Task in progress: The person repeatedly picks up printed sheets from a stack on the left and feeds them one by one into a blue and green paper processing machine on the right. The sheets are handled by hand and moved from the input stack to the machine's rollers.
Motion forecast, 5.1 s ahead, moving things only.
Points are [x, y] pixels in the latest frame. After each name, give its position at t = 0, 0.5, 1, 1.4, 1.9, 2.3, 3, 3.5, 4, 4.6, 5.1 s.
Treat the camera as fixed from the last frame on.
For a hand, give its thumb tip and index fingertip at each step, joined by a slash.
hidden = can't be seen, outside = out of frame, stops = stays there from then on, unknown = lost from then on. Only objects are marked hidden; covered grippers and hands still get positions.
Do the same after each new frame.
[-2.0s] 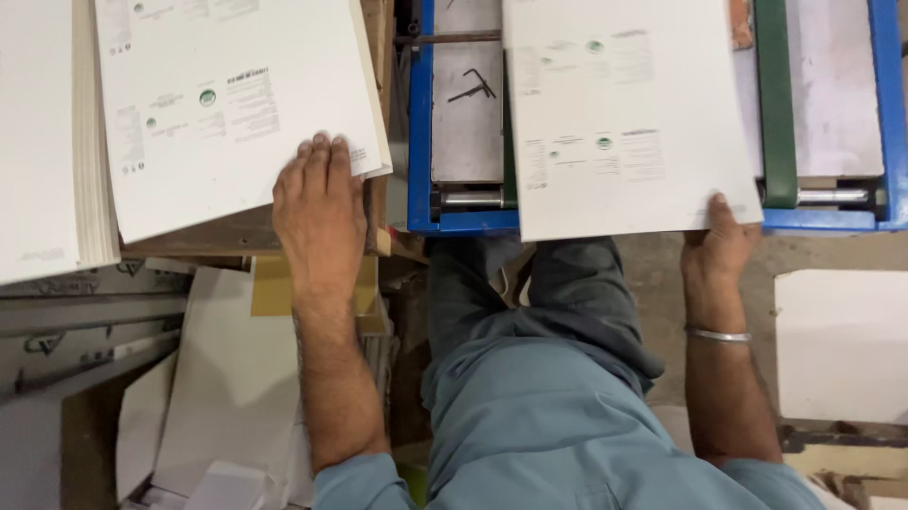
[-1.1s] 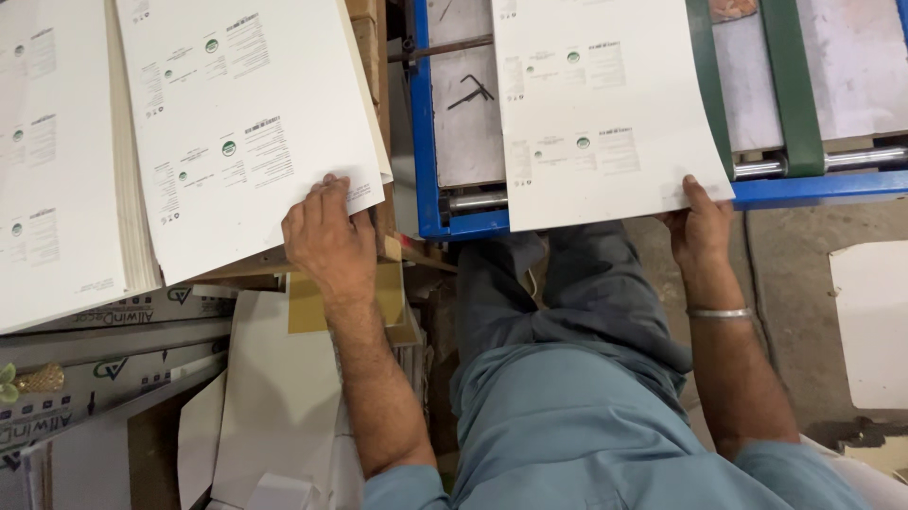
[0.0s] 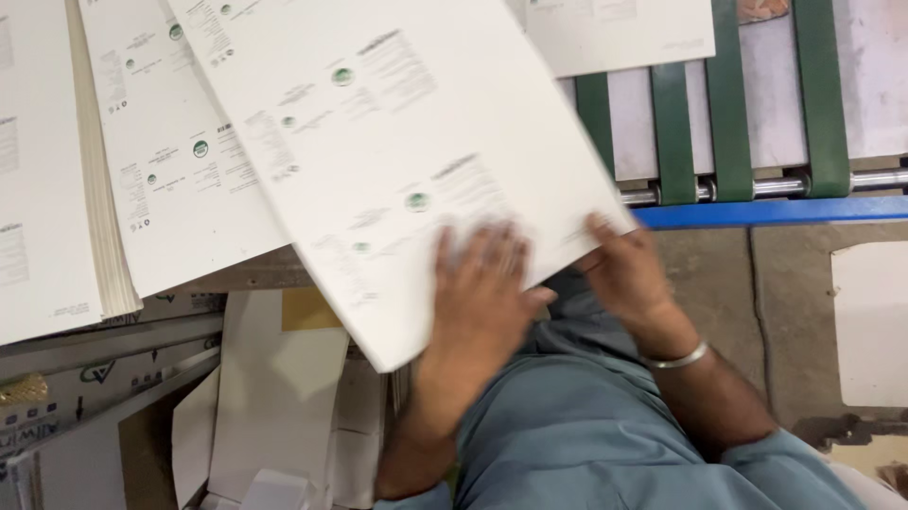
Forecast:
white printed sheet: [404, 149] [667, 100] [632, 106] [603, 68] [603, 68] hidden hidden hidden hidden hidden hidden
white printed sheet: [170, 163] [240, 112] [250, 125] [244, 142] [410, 171] [606, 105] [637, 144] [636, 98] [620, 60] hidden hidden
white printed sheet: hidden hidden hidden hidden [186, 195] [186, 195] [254, 142] [258, 141] [289, 141] [616, 99] [633, 140]
white printed sheet: hidden hidden hidden hidden hidden hidden hidden hidden [159, 197] [159, 197] [246, 132]
left hand: [540, 286]/[519, 239] [351, 209]/[349, 176] [366, 206]/[348, 190] [364, 226]/[347, 193] [543, 239]/[531, 194] [381, 188]/[330, 142] [368, 198]/[360, 186] [373, 210]/[367, 190] [376, 236]/[374, 187] [375, 218]/[352, 167] [371, 215]/[346, 190]
right hand: [594, 217]/[579, 205] [783, 192]/[795, 170] [742, 233]/[756, 215] [677, 191]/[660, 184] [582, 236]/[558, 200] [717, 168]/[737, 134] [731, 269]/[742, 259] [719, 179]/[704, 172] [629, 228]/[606, 211] [728, 168]/[744, 142] [730, 277]/[738, 259]

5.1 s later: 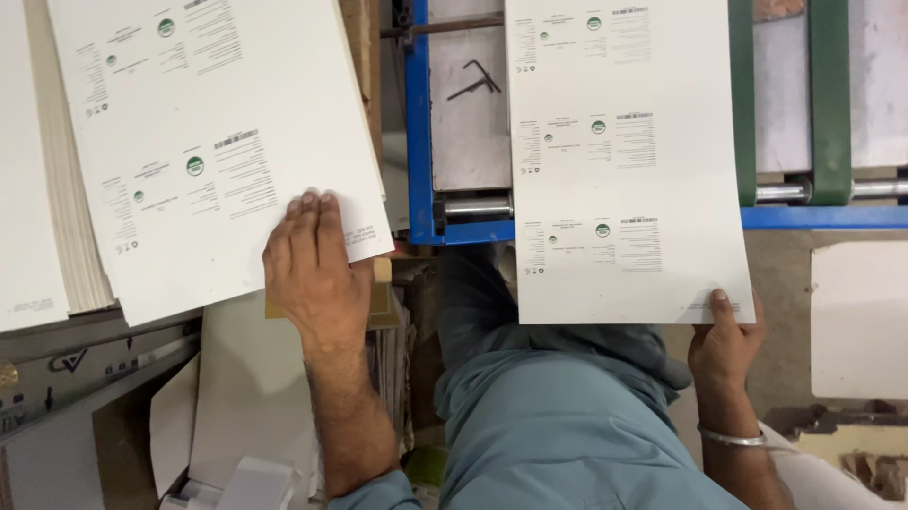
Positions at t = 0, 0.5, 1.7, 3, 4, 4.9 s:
white printed sheet: [627, 153] [631, 118] hidden hidden hidden hidden
white printed sheet: [220, 142] [236, 139] [629, 119] [614, 85] hidden hidden
white printed sheet: hidden hidden [238, 170] [233, 190] [551, 165] [639, 118]
white printed sheet: hidden hidden hidden hidden [219, 176] [245, 138]
left hand: [355, 227]/[328, 203] [371, 241]/[346, 207] [369, 228]/[342, 186] [351, 256]/[338, 204] [355, 184]/[325, 159] [385, 226]/[372, 217]
right hand: [719, 294]/[727, 275] [716, 214]/[714, 198] [735, 192]/[750, 164] [671, 214]/[651, 207] [757, 205]/[763, 179] [721, 214]/[728, 200]

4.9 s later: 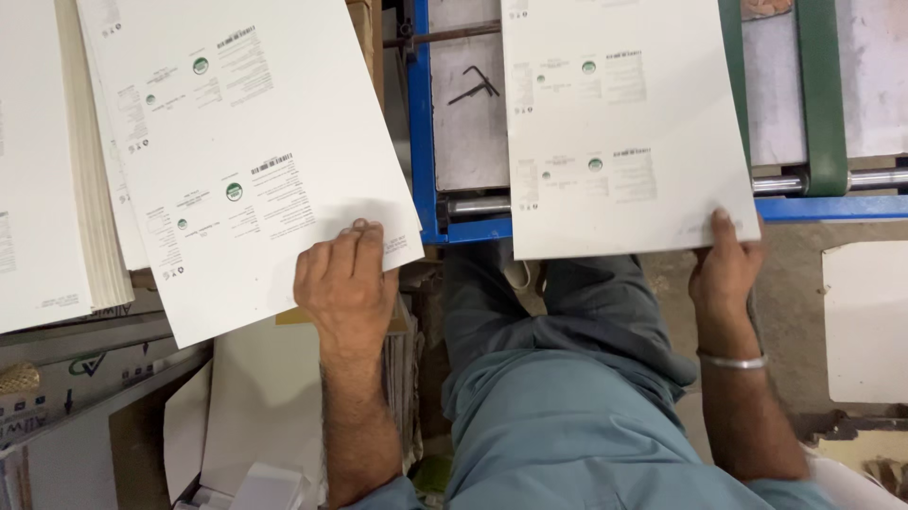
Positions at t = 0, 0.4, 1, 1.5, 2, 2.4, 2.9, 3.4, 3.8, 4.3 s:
white printed sheet: [627, 120] [625, 69] [625, 69] hidden hidden hidden hidden hidden hidden hidden
white printed sheet: [248, 149] [227, 150] [419, 157] [648, 116] [623, 146] [594, 112] [585, 73] [585, 73] hidden hidden
white printed sheet: hidden [372, 201] [372, 201] [249, 162] [242, 154] [252, 174] [220, 180] [476, 154] [625, 126] [617, 148]
white printed sheet: hidden hidden hidden hidden hidden hidden [372, 203] [372, 203] [236, 172] [241, 150]
left hand: [386, 231]/[373, 223] [300, 254]/[301, 221] [551, 307]/[535, 250] [385, 239]/[379, 212] [381, 244]/[365, 219] [374, 251]/[363, 221] [305, 269]/[293, 218] [472, 288]/[435, 235] [383, 245]/[355, 214] [370, 258]/[354, 216]
right hand: [720, 212]/[727, 198] [674, 218]/[657, 210] [576, 246]/[555, 216] [751, 204]/[773, 186] [714, 280]/[722, 265] [702, 195]/[695, 182] [641, 239]/[618, 224] [650, 214]/[644, 192] [742, 228]/[764, 204] [735, 267]/[744, 242]

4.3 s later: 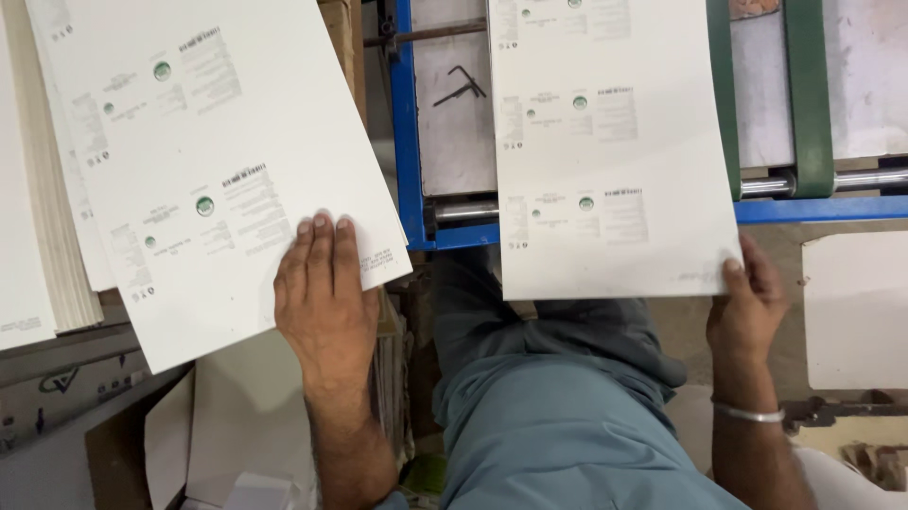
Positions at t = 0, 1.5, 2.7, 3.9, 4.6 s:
white printed sheet: [220, 163] [608, 114] [604, 90] hidden hidden
white printed sheet: hidden [219, 147] [231, 174] [647, 105] [617, 129]
white printed sheet: hidden hidden hidden [233, 199] [237, 171]
left hand: [362, 267]/[343, 227] [364, 258]/[344, 213] [390, 288]/[367, 249] [352, 260]/[346, 230] [370, 261]/[349, 235]
right hand: [732, 261]/[740, 235] [712, 186]/[728, 165] [661, 215]/[643, 208] [746, 187]/[762, 169] [717, 212]/[729, 197]

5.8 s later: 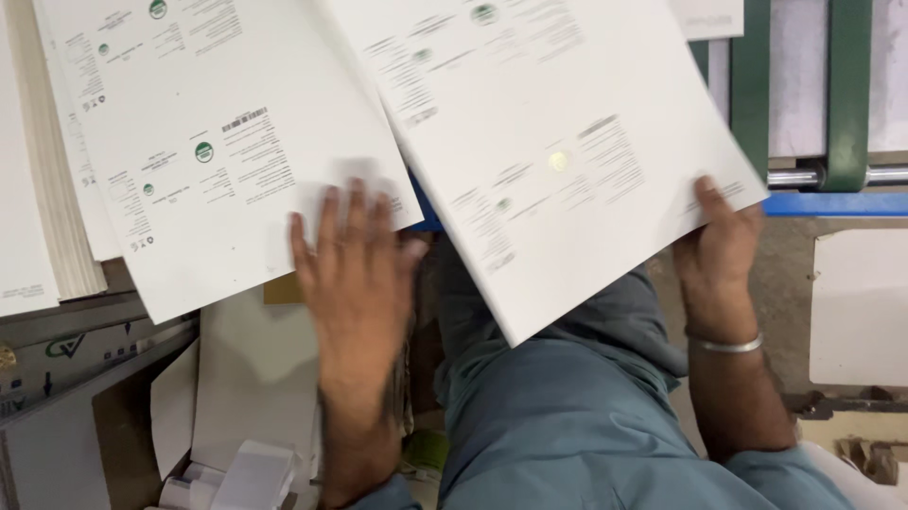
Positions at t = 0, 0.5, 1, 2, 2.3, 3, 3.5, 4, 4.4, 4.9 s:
white printed sheet: [536, 135] [644, 139] [645, 126] [682, 46] hidden hidden hidden hidden hidden hidden
white printed sheet: [234, 139] [246, 131] [258, 140] [476, 156] [645, 102] [637, 142] [639, 95] [626, 51] [626, 51] hidden
white printed sheet: hidden hidden hidden [199, 170] [232, 149] [235, 114] [243, 131] [287, 154] [503, 137] [657, 118]
white printed sheet: hidden hidden hidden hidden hidden hidden hidden [109, 184] [109, 184] [228, 136]
left hand: [419, 244]/[382, 198] [370, 218]/[362, 194] [375, 219]/[368, 198] [511, 268]/[477, 208] [355, 218]/[340, 171] [355, 215]/[348, 188] [362, 223]/[357, 192] [386, 251]/[379, 193] [484, 253]/[451, 195] [357, 206]/[350, 183]
right hand: [703, 181]/[713, 151] [732, 255]/[748, 237] [729, 225]/[745, 209] [627, 203]/[625, 171] [745, 167]/[766, 143] [722, 282]/[735, 266] [723, 183]/[708, 171] [635, 231]/[611, 206] [658, 198]/[666, 166] [753, 214]/[771, 197]

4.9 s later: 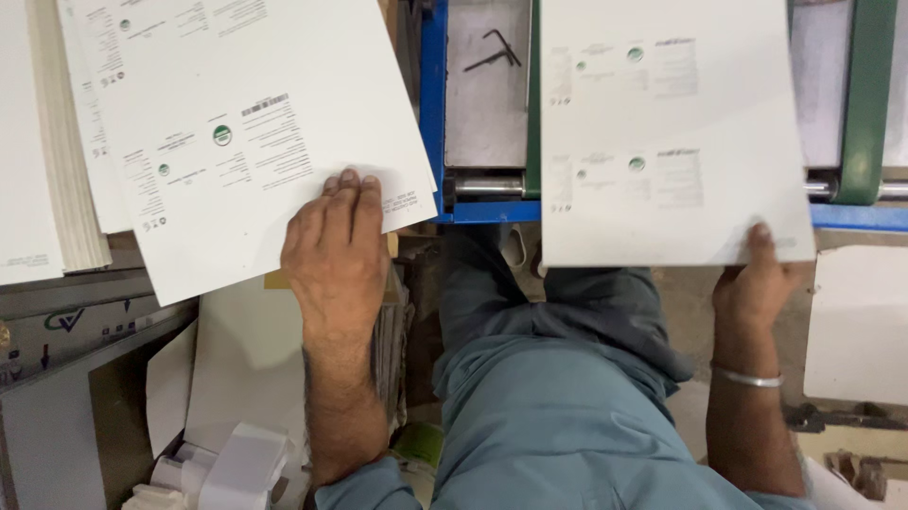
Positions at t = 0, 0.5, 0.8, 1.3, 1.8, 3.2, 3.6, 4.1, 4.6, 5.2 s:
white printed sheet: [670, 127] [650, 139] [652, 106] [638, 68] [638, 68] hidden hidden hidden hidden hidden
white printed sheet: [253, 127] [261, 127] [265, 132] [293, 152] [569, 135] [649, 82] [649, 82] [649, 82] hidden hidden
white printed sheet: hidden hidden hidden [133, 180] [133, 180] [267, 132] [213, 136] [562, 129] [681, 127] [657, 117]
white printed sheet: hidden hidden hidden hidden hidden hidden [369, 154] [369, 154] [259, 121] [261, 132]
left hand: [373, 202]/[368, 179] [368, 209]/[366, 184] [375, 213]/[371, 182] [403, 250]/[399, 193] [443, 228]/[408, 179] [391, 231]/[375, 199] [290, 228]/[281, 180] [503, 261]/[477, 208] [375, 213]/[364, 178] [375, 214]/[367, 192]
right hand: [759, 226]/[778, 210] [730, 256]/[739, 240] [735, 190]/[732, 175] [627, 239]/[608, 211] [720, 190]/[730, 162] [709, 208]/[695, 196] [650, 233]/[631, 215] [685, 206]/[699, 169] [748, 239]/[770, 219] [722, 210]/[739, 191]

